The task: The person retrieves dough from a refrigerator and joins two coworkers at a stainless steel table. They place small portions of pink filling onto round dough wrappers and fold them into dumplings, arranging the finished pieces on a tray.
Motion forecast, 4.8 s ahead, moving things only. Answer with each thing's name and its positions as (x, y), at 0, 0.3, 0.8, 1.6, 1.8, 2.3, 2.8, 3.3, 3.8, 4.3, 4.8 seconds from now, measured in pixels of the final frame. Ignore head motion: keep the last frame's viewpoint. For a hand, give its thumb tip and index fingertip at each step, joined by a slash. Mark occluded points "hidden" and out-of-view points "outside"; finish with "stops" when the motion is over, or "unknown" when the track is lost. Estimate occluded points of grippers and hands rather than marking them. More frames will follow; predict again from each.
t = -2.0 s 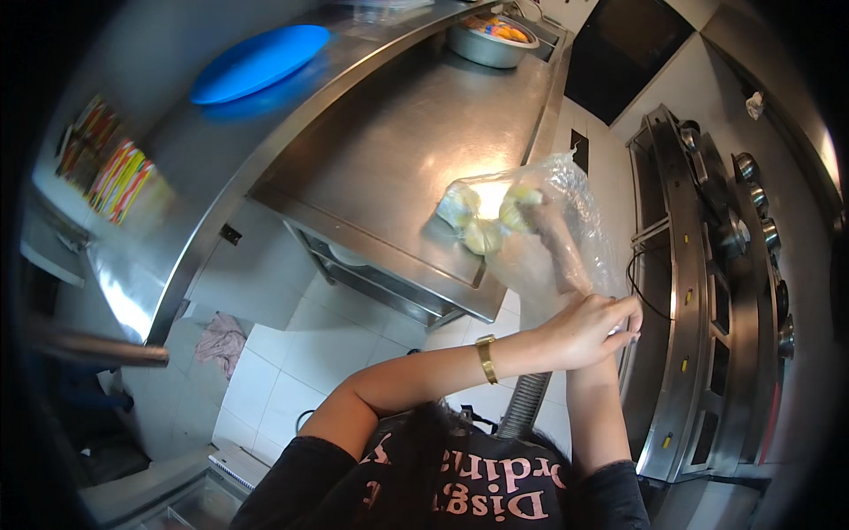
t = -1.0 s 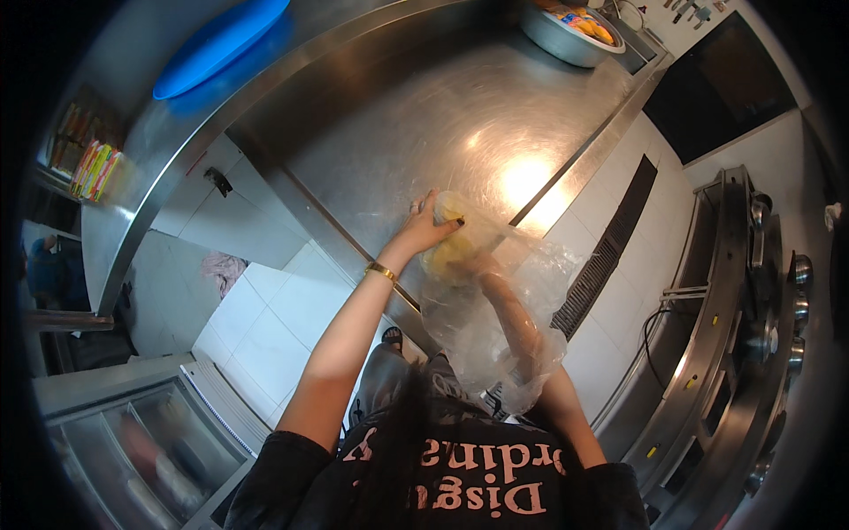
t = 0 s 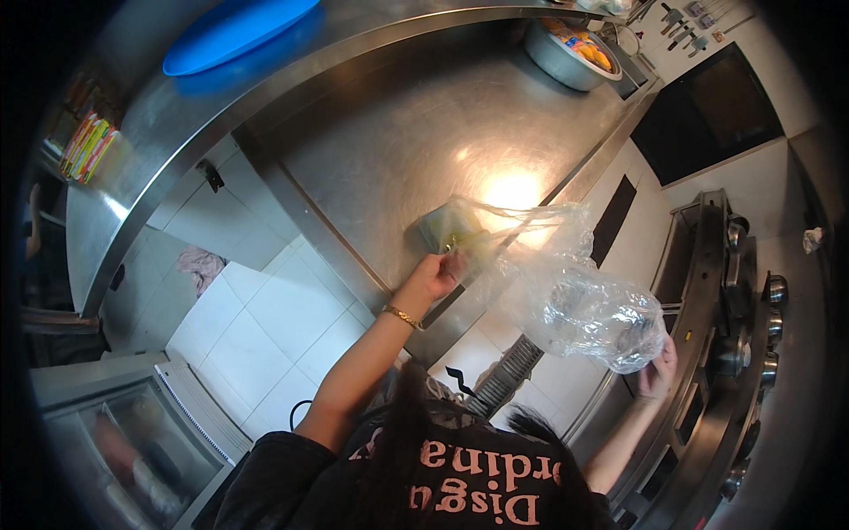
clear plastic bag of yellow food: (497, 258) (497, 252) (484, 212) (517, 231) (481, 228) (558, 193) (475, 270) (449, 235) (458, 245) (440, 256) (447, 260)
left hand: (450, 254)/(460, 249) (459, 250)/(467, 246) (475, 249)/(471, 204) (495, 239)/(491, 223) (478, 222)/(486, 214) (585, 124)/(572, 142) (460, 233)/(458, 229) (443, 255)/(440, 238) (452, 254)/(450, 244) (449, 246)/(446, 235) (449, 239)/(453, 234)
right hand: (644, 348)/(644, 325) (518, 296)/(524, 284) (478, 204)/(483, 192) (503, 219)/(490, 185) (522, 242)/(523, 236) (512, 253)/(501, 248) (490, 238)/(475, 231) (455, 280)/(457, 264) (472, 249)/(475, 244) (460, 240)/(458, 234) (463, 241)/(460, 230)

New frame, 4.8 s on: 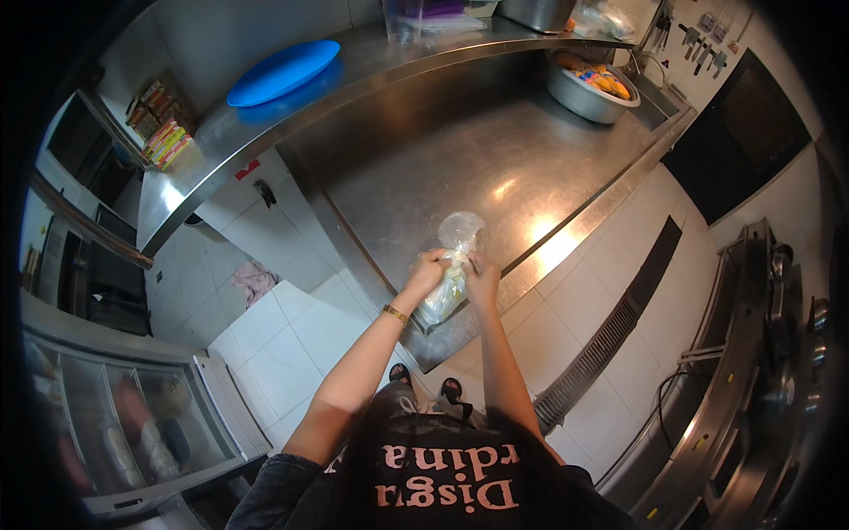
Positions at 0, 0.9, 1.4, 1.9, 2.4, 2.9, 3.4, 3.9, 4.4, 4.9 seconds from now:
clear plastic bag of yellow food: (450, 281) (453, 278) (458, 252) (335, 342) (269, 473) (285, 498) (214, 478) (116, 409) (104, 424) (97, 417)
glass refrigerator door: (130, 424) (130, 424) (130, 424) (130, 424) (130, 424) (93, 412) (79, 383) (102, 266) (139, 267) (148, 280)
left hand: (451, 260)/(457, 257) (459, 263)/(451, 255) (456, 284)/(441, 239) (317, 359)/(296, 344) (261, 485)/(252, 489) (271, 505)/(269, 514) (195, 485)/(194, 493) (97, 420)/(97, 420) (83, 430)/(84, 431) (170, 458)/(172, 455)
right hand: (467, 264)/(463, 254) (475, 262)/(476, 253) (473, 246)/(464, 244) (307, 323)/(300, 311) (146, 486)/(143, 486) (149, 501)/(146, 499) (145, 461)/(141, 462) (118, 308)/(130, 282) (129, 256)/(136, 235) (127, 239)/(130, 220)

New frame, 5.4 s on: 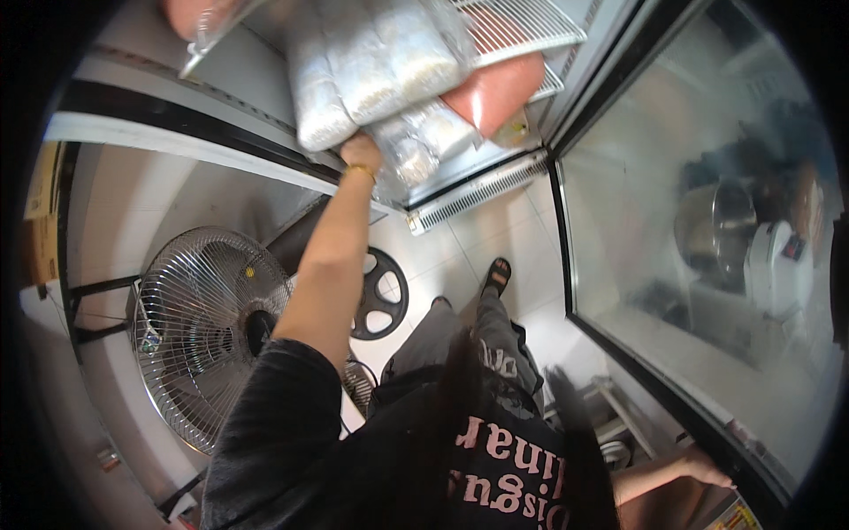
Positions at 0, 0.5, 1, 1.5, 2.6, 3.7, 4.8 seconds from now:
knotted bag of dough wrappers: (371, 151) (401, 166) (577, 298) (569, 297) (588, 288) hidden (525, 255)
wrapped stack of dough wrappers: (414, 162) (414, 162) (414, 162) (412, 158) (418, 172) hidden (563, 265)
left hand: (369, 148)/(365, 144) (416, 191)/(408, 179) (592, 301)/(586, 298) (388, 157)/(391, 137) (408, 149)/(420, 158) (392, 155)/(374, 123) (555, 287)/(549, 237)
right hand: (734, 482)/(756, 451) (632, 303)/(664, 266) (577, 293)/(593, 251) (610, 268)/(592, 268) (633, 258)/(607, 253) (541, 241)/(543, 235) (600, 259)/(567, 245)

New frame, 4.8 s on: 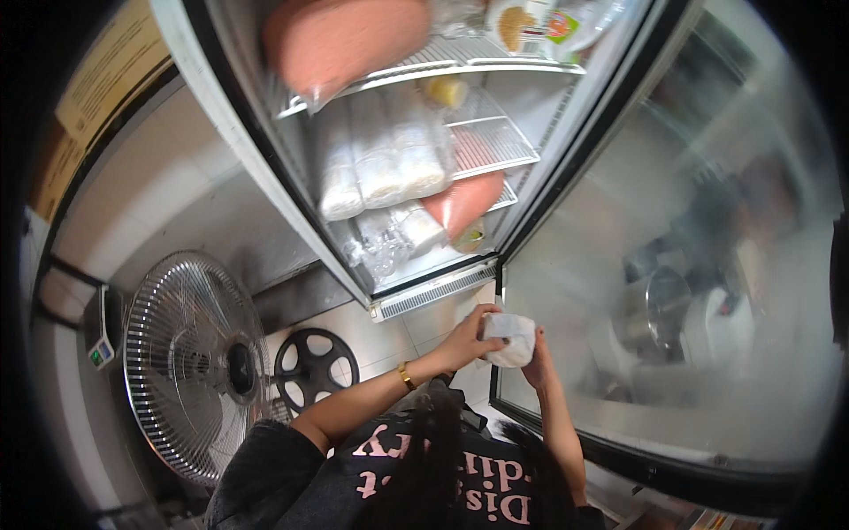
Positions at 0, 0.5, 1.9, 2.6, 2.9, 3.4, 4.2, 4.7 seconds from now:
knotted bag of dough wrappers: (478, 329) (506, 322) (494, 351) (427, 426) (406, 425) (514, 373) (663, 252) (680, 200)
wrapped stack of dough wrappers: (508, 339) (533, 335) (501, 368) (431, 439) (407, 435) (514, 388) (667, 256) (681, 199)
wrapped stack of dough wrappers: hidden hidden (371, 234) (364, 386) hidden hidden (562, 233) (568, 181)
left hand: (503, 343)/(497, 309) (372, 248)/(371, 241) (371, 253)/(356, 220) (377, 392)/(353, 370) (370, 421)/(355, 412) (418, 371)/(400, 356) (568, 239)/(552, 223) (575, 184)/(562, 182)
right hand: (538, 327)/(512, 322) (551, 330)/(537, 321) (514, 365)/(507, 351) (442, 432)/(438, 418) (410, 419)/(406, 413) (522, 377)/(513, 369) (670, 257)/(663, 256) (683, 202)/(678, 203)

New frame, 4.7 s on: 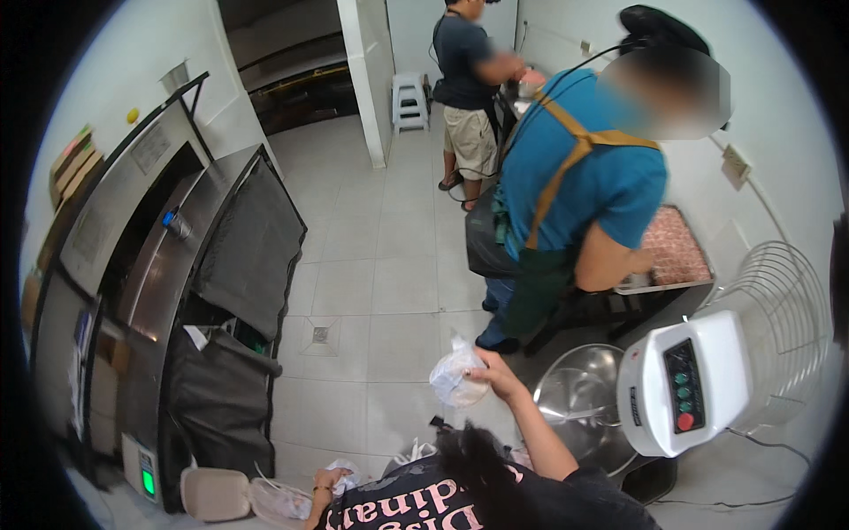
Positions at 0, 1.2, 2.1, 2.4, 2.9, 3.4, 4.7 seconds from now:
knotted bag of dough wrappers: (455, 364) (407, 129) (429, 73) (455, 63) (508, 64) (574, 90) (576, 101)
wrapped stack of dough wrappers: (459, 380) (405, 116) (423, 63) (448, 54) (498, 56) (565, 83) (567, 108)
wrapped stack of dough wrappers: (341, 474) (336, 181) (406, 94) (427, 79) (464, 63) (483, 64) (501, 68)
left hand: (348, 472)/(340, 479) (337, 192)/(330, 200) (405, 104)/(402, 111) (426, 88)/(423, 93) (462, 71)/(464, 77) (478, 68)/(480, 73) (496, 73)/(498, 78)
right hand: (465, 373)/(458, 360) (412, 124)/(417, 128) (429, 72)/(431, 75) (455, 62)/(458, 66) (507, 62)/(511, 66) (570, 86)/(575, 95) (569, 114)/(560, 123)

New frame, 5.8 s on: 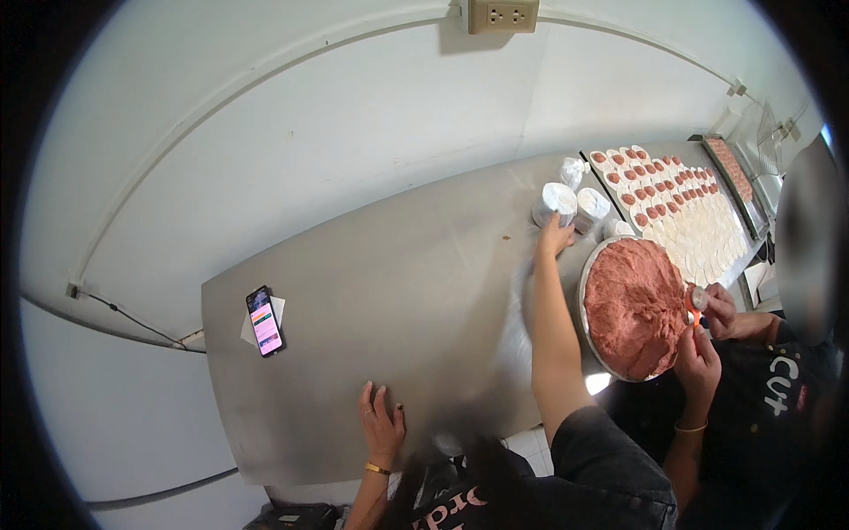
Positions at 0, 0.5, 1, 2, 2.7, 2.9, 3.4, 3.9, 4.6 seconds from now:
left hand: (399, 407)/(386, 391) (397, 394)/(385, 376) (533, 485)/(541, 476) (727, 439)/(728, 434) (722, 364)/(719, 359) (714, 363)/(710, 359) (706, 323)/(704, 319) (679, 231)/(672, 231) (569, 177)/(566, 182)
right hand: (551, 214)/(572, 225) (522, 421)/(516, 417) (590, 509)/(589, 507) (714, 455)/(712, 453) (736, 371)/(734, 372) (736, 345)/(734, 346) (733, 301)/(730, 303) (745, 251)/(740, 251) (737, 216)/(733, 216)

